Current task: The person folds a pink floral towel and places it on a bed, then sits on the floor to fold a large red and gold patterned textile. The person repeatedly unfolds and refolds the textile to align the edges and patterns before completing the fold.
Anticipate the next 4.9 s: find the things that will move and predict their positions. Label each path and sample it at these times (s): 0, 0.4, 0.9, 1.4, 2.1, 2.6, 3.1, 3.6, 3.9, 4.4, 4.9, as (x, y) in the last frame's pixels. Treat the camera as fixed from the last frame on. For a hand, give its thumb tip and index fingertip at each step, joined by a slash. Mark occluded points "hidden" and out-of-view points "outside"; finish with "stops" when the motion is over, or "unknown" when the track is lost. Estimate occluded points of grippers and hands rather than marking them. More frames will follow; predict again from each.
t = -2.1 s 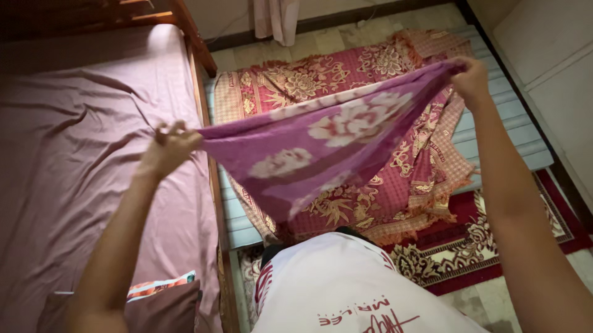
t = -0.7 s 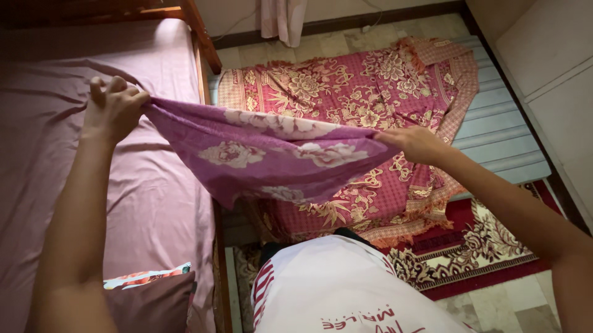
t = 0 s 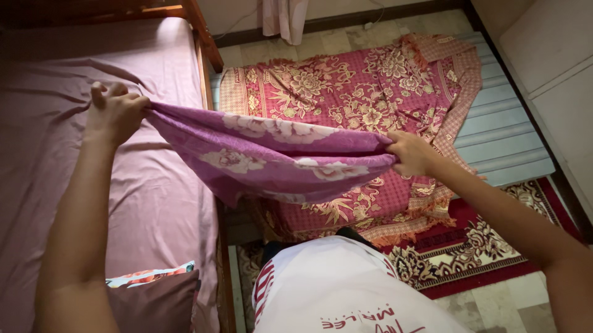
pink floral towel: (273, 159) (276, 157) (289, 146) (307, 136) (314, 143) (307, 147) (305, 145) (301, 148) (311, 141) (312, 162) (304, 175)
left hand: (142, 107)/(143, 112) (146, 114)/(149, 115) (163, 112)/(158, 117) (173, 97)/(170, 107) (183, 122)/(186, 120) (181, 132)/(174, 130) (178, 116)/(171, 119) (181, 113)/(178, 116) (175, 92)/(179, 99) (180, 160)/(183, 164) (205, 169)/(211, 164)
right hand: (388, 160)/(387, 158) (391, 154)/(391, 154) (408, 107)/(404, 105) (448, 86)/(440, 79) (438, 100)/(447, 102) (437, 111)/(432, 105) (431, 106)/(423, 108) (426, 118)/(428, 114) (458, 89)/(461, 93) (444, 129)/(442, 133) (414, 176)/(410, 175)

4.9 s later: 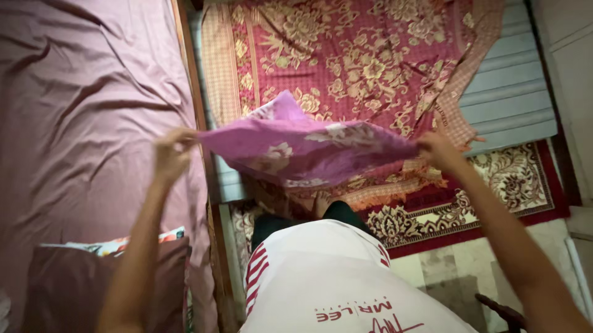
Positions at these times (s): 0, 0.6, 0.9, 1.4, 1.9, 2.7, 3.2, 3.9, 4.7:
pink floral towel: (301, 148) (288, 173) (288, 197) (315, 223) (300, 228) (273, 231) (295, 238) (278, 245) (280, 236)
left hand: (194, 141)/(200, 136) (283, 211)/(282, 199) (272, 238)/(273, 239) (299, 278)/(285, 279) (312, 277)/(274, 241) (320, 273)/(314, 258) (329, 310)/(340, 308) (321, 298)/(329, 304) (296, 273)/(307, 263)
right hand: (417, 151)/(413, 150) (378, 145)/(370, 141) (384, 121)/(377, 119) (415, 117)/(410, 114) (356, 118)/(357, 123) (307, 246)/(300, 236) (332, 223)/(337, 221) (254, 185)/(251, 187) (285, 179)/(284, 179)

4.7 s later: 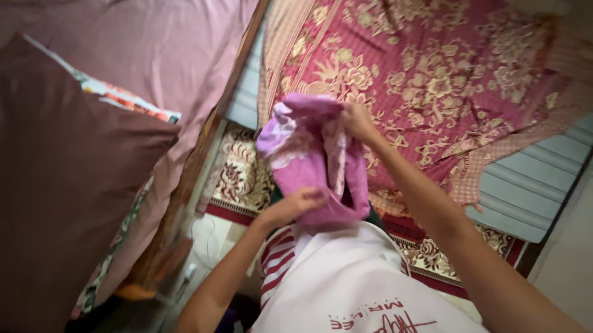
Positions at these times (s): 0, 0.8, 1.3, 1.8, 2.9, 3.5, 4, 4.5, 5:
pink floral towel: (315, 159) (367, 127) (373, 127) (387, 109) (342, 42) (313, 80) (387, 83) (411, 69) (388, 63)
left hand: (325, 197)/(334, 196) (360, 137)/(349, 106) (340, 91)/(333, 70) (356, 34)/(364, 28) outside (297, 16)/outside (212, 8)/(219, 3) outside outside
right hand: (345, 112)/(342, 112) (426, 78)/(407, 78) (433, 79)/(413, 82) (443, 91)/(433, 73) (392, 87)/(381, 92) (394, 114)/(384, 120) outside/(592, 51) outside (566, 114)/(573, 106)

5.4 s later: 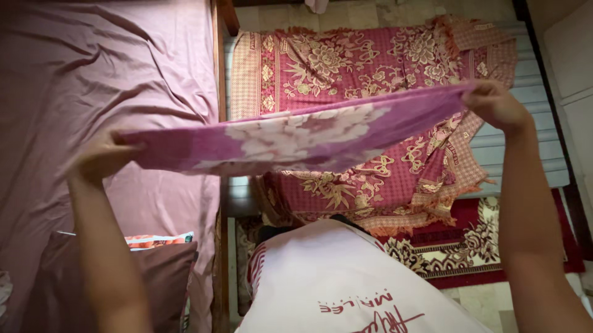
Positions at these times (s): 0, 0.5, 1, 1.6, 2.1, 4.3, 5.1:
pink floral towel: (301, 139) (298, 137) (304, 125) (304, 94) (308, 100) (310, 66) (308, 87)
left hand: (142, 147)/(154, 131) (152, 106)/(155, 96) (207, 139)/(206, 135) (199, 126)/(197, 119) (159, 75)/(153, 69) (164, 9)/(160, 12) (164, 35)/(161, 21)
right hand: (456, 94)/(447, 94) (465, 70)/(462, 65) (406, 122)/(412, 118) (423, 103)/(423, 100) (486, 52)/(486, 62) outside/(488, 5) (467, 20)/(469, 10)

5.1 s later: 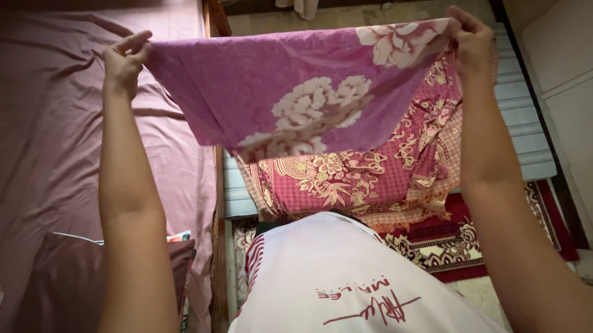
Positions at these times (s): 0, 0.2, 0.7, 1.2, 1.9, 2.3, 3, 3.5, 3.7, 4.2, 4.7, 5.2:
pink floral towel: (296, 91) (290, 109) (302, 128) (291, 112) (291, 110) (294, 126) (269, 121) (255, 148) (245, 125) (236, 105) (272, 220) (257, 152)
left hand: (152, 44)/(148, 32) (159, 78)/(158, 69) (141, 117)/(143, 123) (241, 71)/(251, 77) (256, 44)/(263, 52) (293, 55)/(281, 64) (245, 58)/(247, 58) (209, 114)/(211, 112) (176, 81)/(177, 73) (190, 152)/(192, 148) (253, 230)/(241, 196) (241, 155)/(237, 150)
right hand: (447, 22)/(448, 12) (441, 46)/(443, 40) (476, 54)/(474, 63) (342, 54)/(341, 54) (323, 31)/(322, 39) (292, 51)/(297, 54) (330, 115)/(324, 91) (314, 151)/(317, 145) (294, 77)/(304, 73) (307, 135)/(306, 139) (300, 209)/(298, 205) (315, 153)/(295, 108)

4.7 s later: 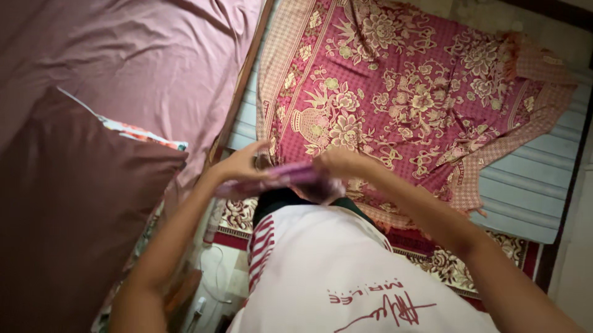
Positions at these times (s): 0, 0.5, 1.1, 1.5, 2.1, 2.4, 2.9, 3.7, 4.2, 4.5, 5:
pink floral towel: (292, 178) (312, 106) (224, 151) (127, 210) (137, 222) (135, 205) (112, 194) (134, 193) (144, 199) (129, 204) (116, 166)
left hand: (272, 180)/(270, 141) (299, 103)/(296, 96) (128, 142)/(117, 121) outside (83, 330)/(94, 321) (123, 294)/(124, 297) (62, 273)/(58, 259) (92, 276)/(94, 270) (111, 282)/(104, 280) (58, 258)/(44, 246) (39, 252)/(27, 233)
right hand: (323, 178)/(322, 173) (368, 131)/(369, 74) (327, 146)/(324, 138) (252, 106)/(246, 112) (226, 132)/(233, 132) (214, 174)/(222, 179) (203, 127)/(189, 151) (209, 165)/(219, 170) (214, 174)/(213, 178) (202, 149)/(194, 146) (205, 96)/(188, 79)

